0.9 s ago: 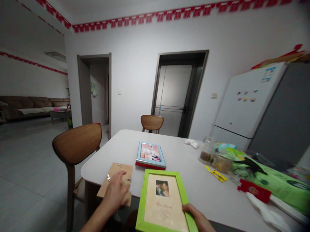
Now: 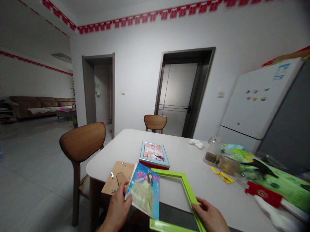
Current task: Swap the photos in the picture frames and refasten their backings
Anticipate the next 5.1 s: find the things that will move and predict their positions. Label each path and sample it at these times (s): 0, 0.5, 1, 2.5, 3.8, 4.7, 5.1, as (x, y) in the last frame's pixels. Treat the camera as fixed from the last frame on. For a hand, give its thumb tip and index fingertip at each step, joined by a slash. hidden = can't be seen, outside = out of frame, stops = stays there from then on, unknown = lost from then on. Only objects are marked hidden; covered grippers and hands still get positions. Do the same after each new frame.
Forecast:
green picture frame: (173, 201) (173, 200) (172, 199) (151, 175) (164, 194) (167, 193) (167, 193)
brown backing board with stand: (119, 180) (119, 180) (119, 180) (119, 180) (119, 180) (124, 179) (138, 181)
photo of woman in gown with cream insert card: (144, 190) (144, 188) (140, 188) (167, 190) (164, 193) (165, 188) (165, 188)
left hand: (130, 195)/(130, 183) (129, 187)/(131, 184) (126, 197)/(125, 192) (154, 195)/(151, 183) (151, 229)/(160, 215) (115, 192)/(121, 183) (133, 198)/(140, 189)
right hand: (194, 201)/(192, 198) (194, 200)/(193, 191) (189, 203)/(190, 194) (178, 191)/(174, 183) (174, 190)/(177, 189) (129, 194)/(130, 182) (150, 199)/(147, 189)

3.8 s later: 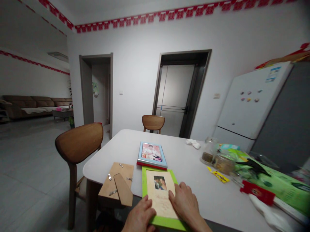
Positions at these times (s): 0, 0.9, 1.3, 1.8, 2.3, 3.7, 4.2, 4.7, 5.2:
green picture frame: (162, 195) (165, 194) (165, 194) (161, 195) (159, 195) (158, 195) (156, 195) stops
brown backing board with stand: (118, 183) (122, 181) (136, 183) (160, 192) (158, 193) (157, 195) (156, 191) (155, 191) (153, 194)
left hand: (149, 231)/(158, 216) (112, 194)/(118, 184) (131, 200)/(138, 190) (157, 212)/(163, 208) outside/(156, 213) (151, 225)/(152, 209) (150, 226)/(152, 209) (149, 229)/(150, 202) outside/(149, 200)
right hand: (172, 190)/(174, 189) (127, 196)/(128, 183) (148, 201)/(145, 190) (174, 213)/(170, 202) (171, 214)/(167, 204) (168, 192)/(168, 196) (149, 190)/(144, 189) (149, 190)/(142, 189) (152, 173)/(151, 173)

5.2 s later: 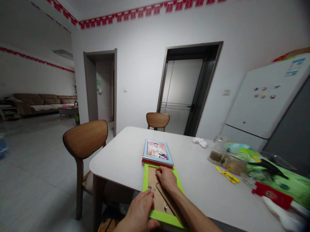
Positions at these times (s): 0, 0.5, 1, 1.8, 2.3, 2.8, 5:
green picture frame: (162, 192) (162, 193) (163, 193) (164, 197) (162, 190) (200, 181) (212, 185)
photo of woman in gown with cream insert card: hidden hidden hidden hidden hidden (201, 184) (211, 184)
left hand: (158, 229)/(156, 197) (156, 229)/(155, 201) (156, 230)/(155, 198) (175, 230)/(176, 217) (175, 221)/(182, 202) (193, 191)/(187, 170) (153, 169)/(150, 159)
right hand: (158, 171)/(157, 171) (159, 170)/(160, 172) (158, 170)/(159, 171) (175, 173)/(175, 178) (187, 209)/(186, 218) (192, 201)/(178, 196) (176, 161)/(176, 161)

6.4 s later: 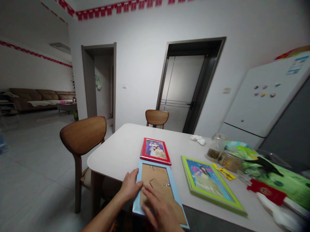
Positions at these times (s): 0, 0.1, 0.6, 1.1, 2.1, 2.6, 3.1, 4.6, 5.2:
light blue picture frame: (158, 191) (157, 190) (158, 192) (157, 190) (157, 189) (158, 188) (158, 187) hidden (182, 196)
brown backing board with stand: (158, 188) (156, 188) (157, 190) (158, 186) (157, 188) (157, 185) (157, 184) (122, 174) (122, 174)
photo of man in white with cream insert card: hidden hidden hidden hidden hidden hidden hidden (166, 180) (138, 168)
left hand: (141, 182)/(140, 168) (141, 183)/(140, 169) (141, 184)/(141, 171) (140, 181)/(142, 172) (144, 185)/(142, 173) (143, 184)/(142, 172) (144, 184)/(142, 172) (179, 203)/(178, 181) (151, 186)/(156, 171)
right hand: (146, 207)/(142, 190) (161, 191)/(156, 180) (169, 181)/(165, 182) (144, 180)/(142, 183) (156, 170)/(154, 164) (158, 200)/(154, 196) (165, 190)/(159, 179) unknown

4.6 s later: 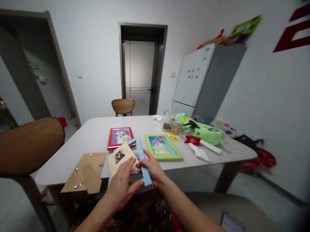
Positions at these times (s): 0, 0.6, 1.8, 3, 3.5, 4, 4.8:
light blue picture frame: hidden (136, 169) (95, 166) (95, 166) (95, 166) (95, 166) (123, 176)
photo of man in white with cream insert card: (122, 162) (100, 162) (125, 156) (127, 173) (129, 166) (127, 168) (130, 169)
left hand: (138, 176)/(136, 158) (119, 172)/(122, 157) (115, 166)/(107, 153) (121, 175)/(121, 170) (122, 169)/(125, 166) (124, 183)/(125, 176) (116, 206)/(118, 179)

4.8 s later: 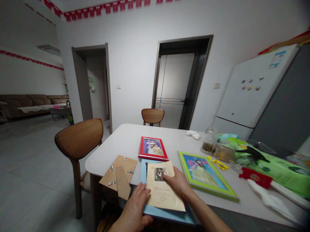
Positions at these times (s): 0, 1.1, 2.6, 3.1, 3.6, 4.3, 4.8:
light blue picture frame: (163, 191) (159, 187) (157, 189) (154, 184) (156, 183) (157, 185) (155, 186)
brown backing board with stand: (120, 175) (120, 175) (158, 184) (155, 181) (156, 180) (157, 183) (155, 184)
left hand: (149, 221)/(151, 191) (148, 222)/(153, 207) (153, 205)/(154, 200) (149, 213)/(151, 201) (149, 211)/(151, 198) (151, 212)/(150, 197) (151, 212)/(150, 195)
right hand: (164, 173)/(166, 168) (167, 177)/(167, 176) (174, 197)/(166, 189) (162, 200)/(156, 192) (160, 216)/(153, 200) (168, 175)/(166, 179) (165, 180)/(161, 179)

